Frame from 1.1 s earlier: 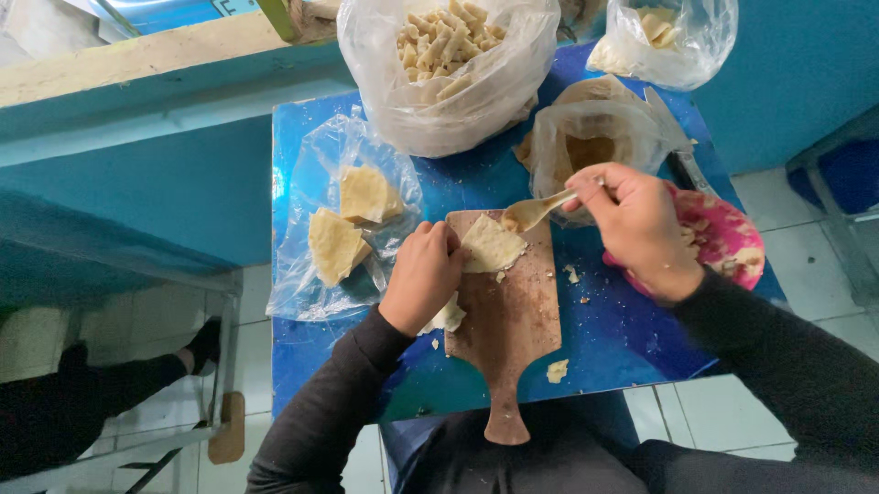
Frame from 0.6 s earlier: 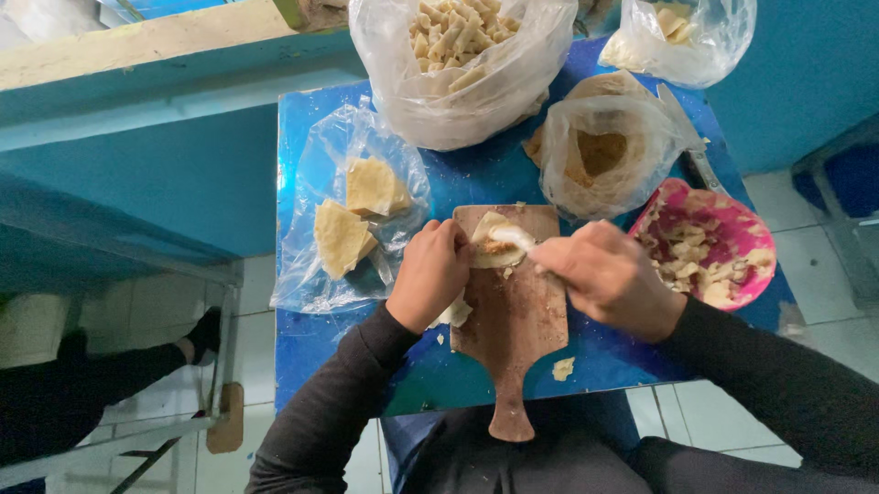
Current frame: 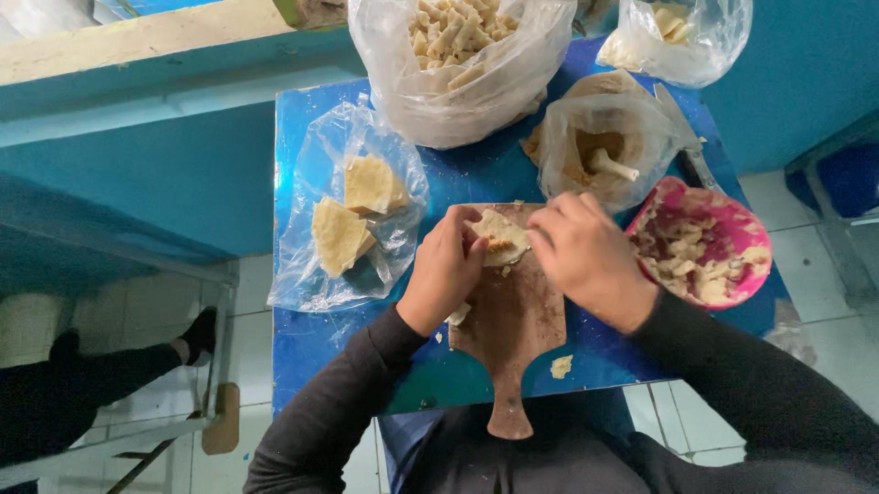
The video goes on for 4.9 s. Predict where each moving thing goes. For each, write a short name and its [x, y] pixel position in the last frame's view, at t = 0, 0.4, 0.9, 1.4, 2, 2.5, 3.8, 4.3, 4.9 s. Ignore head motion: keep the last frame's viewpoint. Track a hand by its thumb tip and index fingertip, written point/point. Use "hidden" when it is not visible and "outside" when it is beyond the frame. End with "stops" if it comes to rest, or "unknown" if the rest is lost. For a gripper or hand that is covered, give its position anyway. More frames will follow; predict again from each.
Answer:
thin pale pastry wrapper: [500, 239] [498, 236] [495, 232] [495, 229] [496, 224] [495, 234] [492, 226] [482, 217] [491, 215]
left hand: [483, 239]/[474, 217] [484, 245]/[484, 218] [484, 253]/[491, 245] [488, 248]/[488, 243] [487, 250]/[491, 244] [480, 244]/[482, 240] [477, 239]/[479, 234] [460, 222]/[475, 198] [489, 227]/[476, 165]
right hand: [532, 235]/[532, 226] [513, 238]/[523, 226] [509, 246]/[507, 238] [507, 239]/[513, 240] [509, 250]/[499, 236] [508, 244]/[509, 240] [503, 234]/[502, 231] [512, 228]/[492, 215] [515, 217]/[510, 203]

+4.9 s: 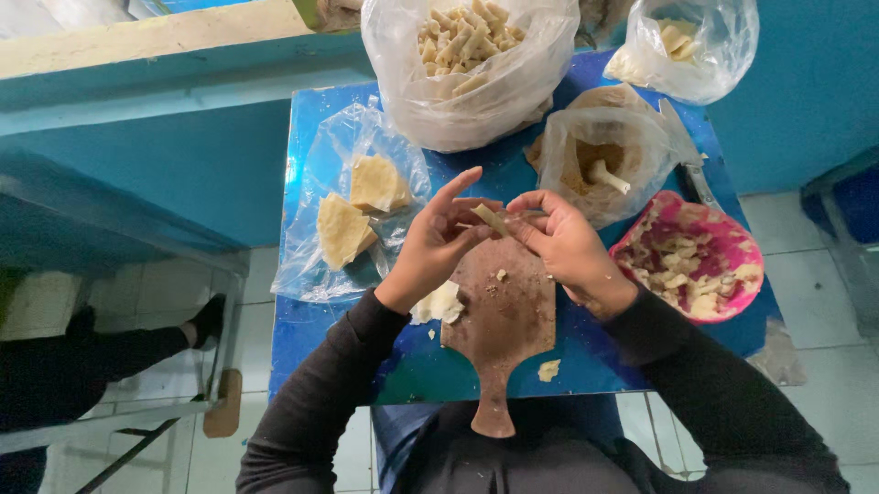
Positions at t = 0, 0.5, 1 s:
right hand: [514, 223]/[511, 209] [507, 240]/[503, 225] [454, 298]/[461, 292]

